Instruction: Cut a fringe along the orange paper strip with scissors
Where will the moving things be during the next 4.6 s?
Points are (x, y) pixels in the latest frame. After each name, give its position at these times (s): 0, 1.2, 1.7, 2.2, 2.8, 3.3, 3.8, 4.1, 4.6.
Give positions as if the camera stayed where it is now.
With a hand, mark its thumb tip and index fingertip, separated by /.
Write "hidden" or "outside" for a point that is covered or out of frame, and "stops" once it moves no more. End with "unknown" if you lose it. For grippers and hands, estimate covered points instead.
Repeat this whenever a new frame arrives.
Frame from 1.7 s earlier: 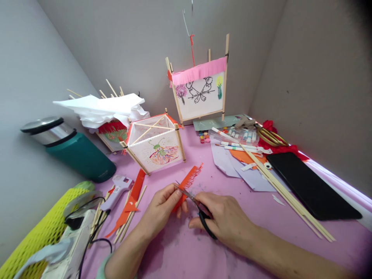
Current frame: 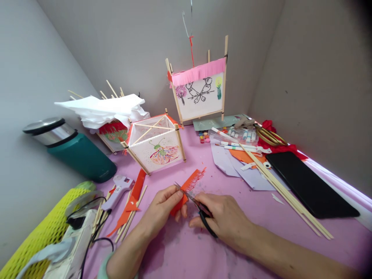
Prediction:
orange fringed paper strip: (186, 188) (182, 181) (181, 182) (182, 184) (186, 186) (185, 187) (185, 188) (185, 188) (184, 185)
left hand: (186, 192)/(185, 204) (182, 186)/(182, 197) (182, 187)/(183, 196) (182, 187)/(184, 200) (185, 190)/(186, 202) (185, 190)/(190, 200) (185, 191)/(187, 205) (185, 191)/(186, 204) (185, 190)/(186, 200)

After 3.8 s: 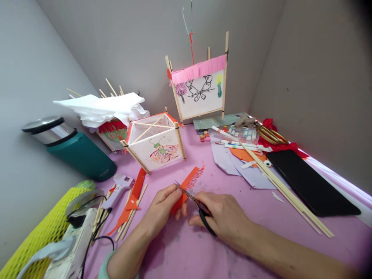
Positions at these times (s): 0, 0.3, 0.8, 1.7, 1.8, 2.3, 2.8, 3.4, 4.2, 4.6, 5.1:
orange fringed paper strip: (185, 187) (185, 187) (184, 184) (181, 180) (181, 181) (181, 182) (184, 183) (186, 185) (185, 185) (184, 183) (181, 179)
left hand: (185, 190)/(187, 203) (185, 189)/(186, 202) (185, 188)/(186, 199) (182, 185)/(183, 195) (181, 185)/(182, 195) (182, 185)/(183, 196) (184, 188)/(185, 199) (186, 190)/(187, 200) (186, 190)/(187, 201) (184, 189)/(185, 199) (181, 186)/(182, 195)

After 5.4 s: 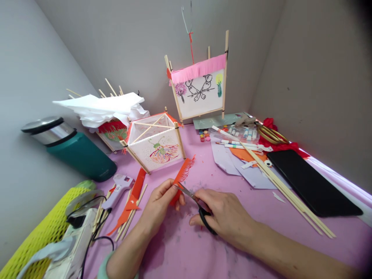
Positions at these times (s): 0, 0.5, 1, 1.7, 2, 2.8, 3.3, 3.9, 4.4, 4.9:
orange fringed paper strip: (180, 180) (180, 180) (180, 180) (185, 184) (184, 185) (186, 186) (186, 186) (180, 180) stops
left hand: (180, 186)/(182, 194) (180, 185)/(182, 194) (180, 185)/(183, 196) (184, 188)/(187, 201) (184, 188)/(186, 201) (185, 191)/(187, 204) (186, 191)/(186, 203) (181, 186)/(182, 195) stops

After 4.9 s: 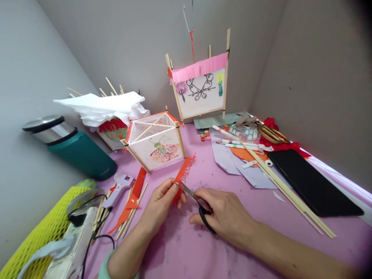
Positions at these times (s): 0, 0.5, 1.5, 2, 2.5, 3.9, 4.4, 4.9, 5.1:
orange fringed paper strip: (181, 178) (181, 179) (185, 181) (184, 183) (187, 185) (187, 184) (181, 177) stops
left hand: (181, 185)/(184, 194) (181, 184)/(183, 194) (186, 188)/(187, 200) (185, 187)/(187, 200) (185, 189)/(188, 199) (187, 189)/(188, 201) (182, 185)/(182, 194) stops

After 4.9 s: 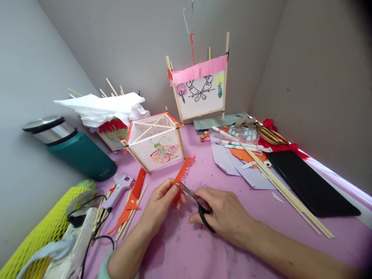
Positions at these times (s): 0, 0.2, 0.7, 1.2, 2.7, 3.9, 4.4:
orange fringed paper strip: (181, 178) (180, 178) (180, 179) (181, 179) (187, 185) (186, 184) (174, 178)
left hand: (182, 185)/(183, 193) (182, 184)/(183, 193) (182, 184)/(182, 194) (181, 185)/(182, 195) (186, 190)/(187, 204) (183, 190)/(185, 200) (174, 180)/(176, 186)

